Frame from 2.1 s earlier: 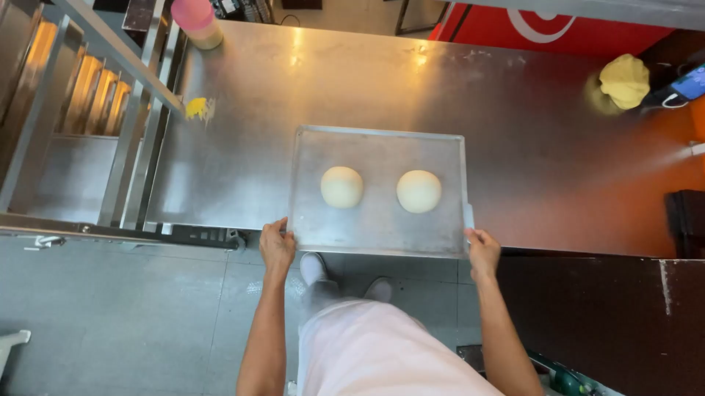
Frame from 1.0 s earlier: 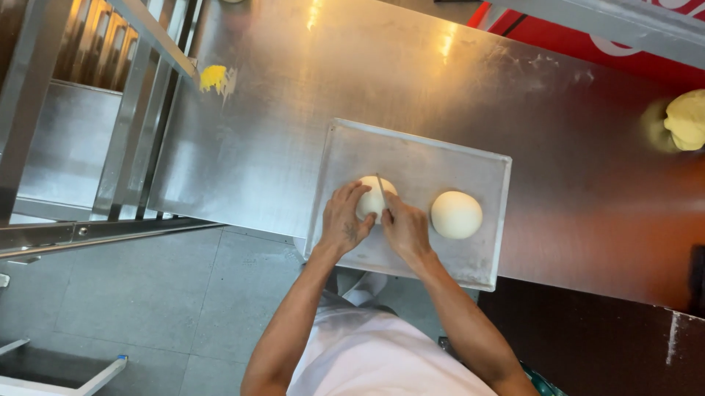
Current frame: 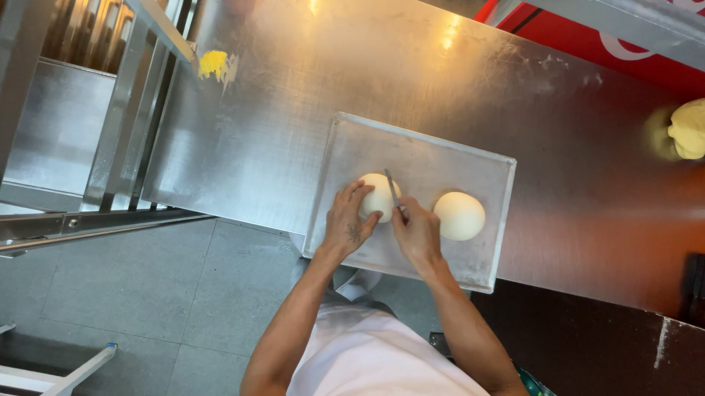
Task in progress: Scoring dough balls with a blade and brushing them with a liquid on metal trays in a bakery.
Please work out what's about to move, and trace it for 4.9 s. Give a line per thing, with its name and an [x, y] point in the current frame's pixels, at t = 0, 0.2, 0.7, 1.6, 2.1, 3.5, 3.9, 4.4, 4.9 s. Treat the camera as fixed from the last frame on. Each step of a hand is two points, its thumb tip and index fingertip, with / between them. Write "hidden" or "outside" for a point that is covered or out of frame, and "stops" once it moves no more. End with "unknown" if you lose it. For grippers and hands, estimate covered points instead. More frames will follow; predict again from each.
rectangular metal baking tray: [412, 201] [412, 201] [412, 201] [412, 202] [430, 202] [442, 204] [433, 206] [444, 205] [442, 200]
thin scoring blade: [392, 189] [385, 189] [377, 177] [529, 301] [467, 274] [429, 239] [523, 310] [477, 275] [468, 238]
round dough ball: [378, 197] [378, 197] [378, 197] [373, 196] [409, 228] [420, 233] [410, 228] [444, 239] [445, 238]
round dough ball: [458, 216] [458, 216] [458, 216] [459, 213] [468, 166] [478, 170] [470, 168] [460, 158] [457, 155]
left hand: [378, 215]/[371, 189] [377, 214]/[371, 190] [373, 210]/[370, 188] [316, 257]/[311, 253] [405, 309]/[396, 311] [413, 245]/[407, 215] [336, 210]/[335, 190] [380, 275]/[371, 244] [450, 257]/[445, 222]
right hand: [398, 211]/[397, 204] [387, 210]/[389, 199] [383, 195]/[381, 183] [529, 325]/[527, 321] [467, 299]/[465, 292] [436, 270]/[433, 258] [523, 340]/[535, 320] [477, 302]/[482, 293] [468, 259]/[470, 245]

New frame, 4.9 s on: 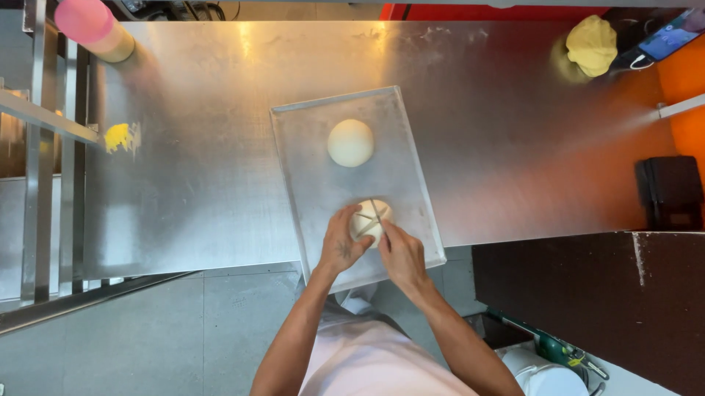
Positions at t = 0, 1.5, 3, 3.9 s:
rectangular metal baking tray: [356, 187] [356, 187] [346, 192] [339, 168]
thin scoring blade: [378, 216] [407, 250] [403, 280] [418, 200]
round dough ball: [371, 221] [371, 221] [332, 221] [298, 145]
round dough ball: [350, 143] [350, 143] [368, 149] [376, 177]
left hand: [373, 239]/[359, 208] [382, 241]/[378, 229] [289, 317]/[283, 311] [333, 229]/[332, 216]
right hand: [384, 235]/[383, 222] [411, 271]/[413, 271] [408, 298]/[403, 302] [415, 221]/[414, 221]

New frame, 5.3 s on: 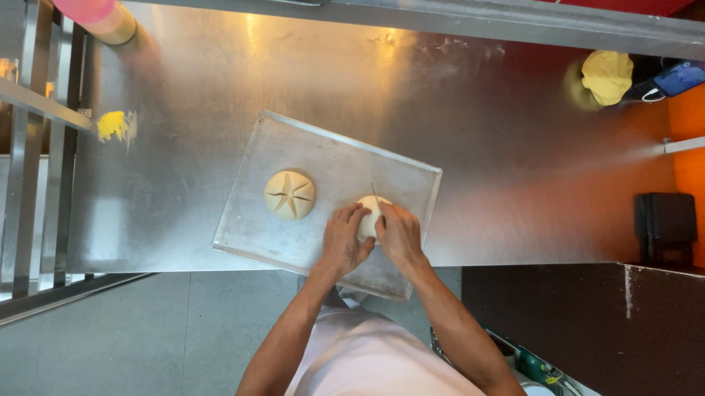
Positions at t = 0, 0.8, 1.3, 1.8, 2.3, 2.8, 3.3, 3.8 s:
rectangular metal baking tray: [329, 205] [334, 211] [335, 223] [335, 223] [335, 223] [333, 222] [346, 218] [351, 225]
thin scoring blade: [377, 198] [484, 277] [405, 223] [385, 171] [381, 164] [482, 259] [449, 265] [365, 214]
round dough ball: [290, 195] [292, 210] [308, 251] [308, 251] [308, 251] [307, 249] [347, 262] [366, 262]
round dough ball: [373, 217] [379, 205] [374, 191] [374, 191] [374, 191] [370, 189] [355, 173] [341, 176]
left hand: [372, 243]/[369, 214] [401, 285]/[398, 283] [361, 225]/[355, 194] [372, 207]/[371, 172] [372, 204]/[370, 170] [302, 173]/[292, 152] [277, 293]/[265, 281] [309, 268]/[288, 238]
right hand: [382, 218]/[380, 206] [475, 304]/[480, 298] [407, 245]/[409, 234] [387, 192]/[389, 182] [382, 184]/[384, 175] [478, 293]/[493, 269] [449, 291]/[448, 289] [370, 237]/[372, 226]

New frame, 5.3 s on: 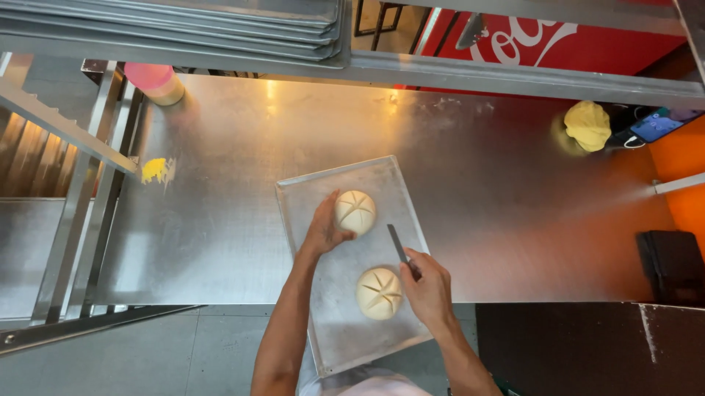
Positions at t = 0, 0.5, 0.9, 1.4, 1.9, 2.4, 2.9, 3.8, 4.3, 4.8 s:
rectangular metal baking tray: [363, 260] [363, 260] [363, 260] [363, 260] [344, 246] [350, 240] [351, 234] [352, 246] [346, 255] [346, 255]
thin scoring blade: [398, 244] [371, 231] [365, 223] [463, 277] [450, 322] [439, 302] [464, 291] [503, 273] hidden hidden
round dough ball: [379, 293] [379, 293] [379, 293] [379, 293] [309, 260] [318, 210] [324, 200] [313, 240] [305, 248] [305, 248]
round dough ball: [355, 212] [355, 212] [355, 212] [355, 212] [382, 224] [381, 258] [381, 256] [395, 247] [388, 248] [388, 248]
left hand: [355, 237]/[337, 190] [356, 232]/[342, 193] [356, 232]/[342, 193] [326, 258]/[304, 224] [251, 365]/[255, 359] [355, 328]/[357, 334] [352, 315]/[354, 318] [415, 320]/[419, 316] [289, 323]/[295, 323] [224, 310]/[231, 308]
right hand: [403, 264]/[404, 247] [377, 246]/[375, 235] [368, 233]/[366, 223] [463, 296]/[464, 300] [448, 344]/[444, 343] [437, 319]/[433, 319] [421, 291]/[419, 285] [504, 286]/[501, 285] [396, 345]/[394, 342] [305, 369]/[307, 372]

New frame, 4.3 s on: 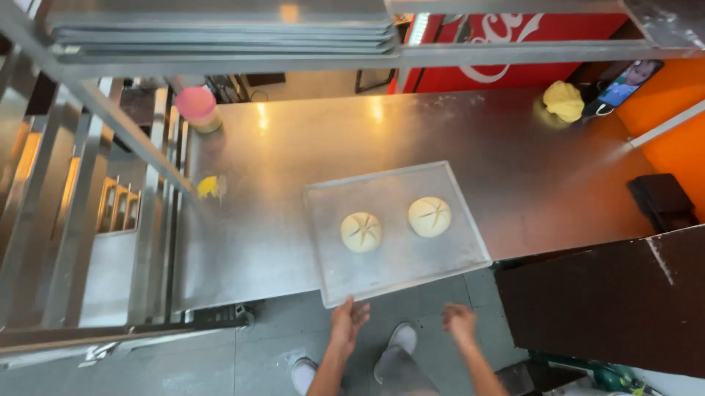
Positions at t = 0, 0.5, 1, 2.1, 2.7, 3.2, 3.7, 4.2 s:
metal cup with handle: hidden hidden hidden [302, 349] [320, 224] [312, 187] [329, 173] [334, 178]
blue-handled pastry brush: hidden hidden hidden [300, 380] [333, 223] [334, 179] [385, 158] [398, 159]
left hand: [351, 299]/[355, 299] [280, 308]/[284, 308] [262, 281]/[261, 277] [289, 382]/[283, 371] [307, 247]/[309, 262] [306, 207]/[305, 215] [316, 191]/[317, 203] [320, 196]/[324, 206]
right hand: [448, 307]/[445, 306] [366, 350]/[367, 355] [365, 329]/[361, 327] [299, 362]/[296, 351] [335, 216]/[334, 205] [325, 183]/[335, 185] [382, 150]/[384, 167] [397, 153]/[398, 163]

